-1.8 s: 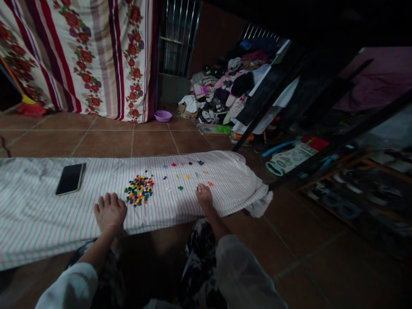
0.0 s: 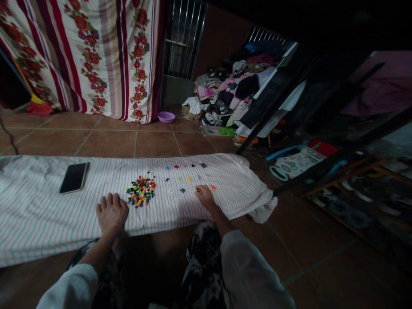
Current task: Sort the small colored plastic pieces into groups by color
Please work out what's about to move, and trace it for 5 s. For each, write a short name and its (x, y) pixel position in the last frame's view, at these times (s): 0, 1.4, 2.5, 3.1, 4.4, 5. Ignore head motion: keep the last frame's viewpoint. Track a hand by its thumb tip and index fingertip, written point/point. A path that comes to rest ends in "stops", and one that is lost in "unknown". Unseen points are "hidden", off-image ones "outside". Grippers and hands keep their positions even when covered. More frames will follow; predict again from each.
small white plastic piece: hidden hidden hidden hidden (146, 197) (170, 190)
right hand: (198, 192)/(195, 190) (184, 195)/(180, 196) (170, 195)/(166, 195) (157, 194)/(154, 194) (146, 200)/(145, 200) (174, 193)/(170, 189)

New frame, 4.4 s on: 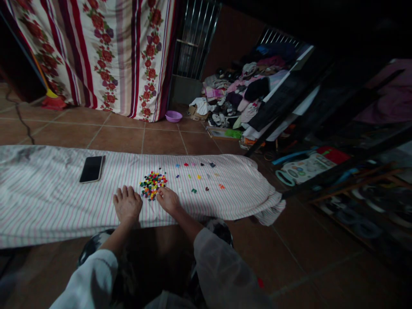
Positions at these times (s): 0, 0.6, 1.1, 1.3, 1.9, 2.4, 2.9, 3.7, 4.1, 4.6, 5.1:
small white plastic piece: (158, 192) (181, 187) (179, 189) (179, 190) (179, 190) hidden hidden hidden hidden hidden hidden
small dark blue plastic piece: hidden hidden hidden hidden hidden hidden hidden (166, 190) (167, 195) (168, 194) (179, 183)
left hand: (135, 194)/(131, 188) (134, 194)/(130, 188) (135, 194)/(131, 188) (135, 194)/(131, 188) (139, 198)/(131, 189) (139, 205)/(131, 194) (139, 205)/(131, 195) (141, 207)/(132, 195) (139, 201)/(132, 191) (138, 194)/(131, 185) (137, 194)/(131, 186)
right hand: (159, 195)/(158, 195) (185, 189)/(181, 186) (182, 191)/(178, 188) (181, 192)/(178, 188) (182, 192)/(180, 187) (176, 197)/(172, 195) (166, 193)/(162, 191) (166, 192)/(166, 192) (168, 196)/(167, 195) (169, 197)/(167, 193) (181, 186)/(177, 183)

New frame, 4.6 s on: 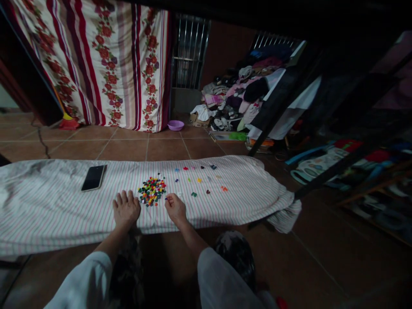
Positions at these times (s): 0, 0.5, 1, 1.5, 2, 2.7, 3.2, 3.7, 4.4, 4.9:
small dark blue plastic piece: (166, 198) (177, 187) (179, 179) (178, 180) stops
small green plastic piece: hidden hidden hidden hidden hidden (164, 192) (168, 193) (194, 192) stops
right hand: (168, 201)/(166, 198) (179, 190)/(176, 187) (182, 182)/(178, 180) (181, 181)/(178, 180) (177, 184)/(173, 182) (165, 195)/(162, 191) (172, 197)/(166, 192) (196, 195)/(192, 191) stops

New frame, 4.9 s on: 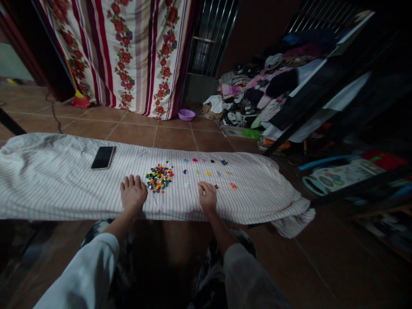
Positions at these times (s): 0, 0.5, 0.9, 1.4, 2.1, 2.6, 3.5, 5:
small orange plastic piece: hidden hidden (163, 190) (168, 190) (196, 192) (229, 190) (236, 188) (234, 187)
right hand: (201, 187)/(197, 185) (178, 191)/(174, 188) (163, 192)/(162, 192) (168, 192)/(165, 190) (198, 195)/(193, 192) (229, 193)/(224, 190) (238, 191)/(236, 187) (194, 196)/(190, 196)

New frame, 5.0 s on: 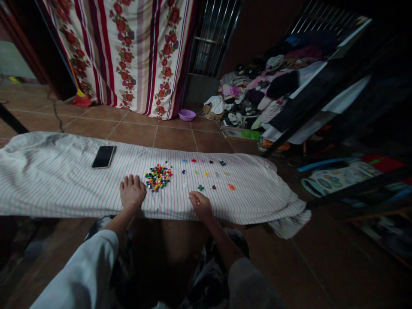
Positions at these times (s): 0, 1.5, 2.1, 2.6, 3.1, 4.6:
small green plastic piece: hidden hidden (163, 192) (169, 195) (177, 196) (200, 187)
right hand: (192, 196)/(188, 196) (164, 192)/(163, 191) (164, 194)/(164, 194) (169, 197)/(167, 195) (179, 199)/(174, 197) (203, 189)/(198, 187)

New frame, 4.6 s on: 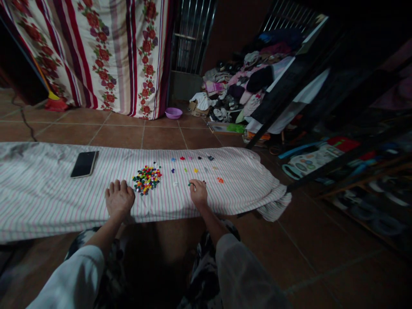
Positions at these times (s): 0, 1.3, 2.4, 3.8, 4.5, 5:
small tan plastic piece: hidden hidden (157, 188) (162, 185) (186, 171) (210, 165)
right hand: (193, 186)/(188, 184) (159, 190)/(154, 186) (159, 191)/(156, 189) (164, 187)/(160, 185) (187, 173)/(183, 171) (211, 167)/(208, 165)

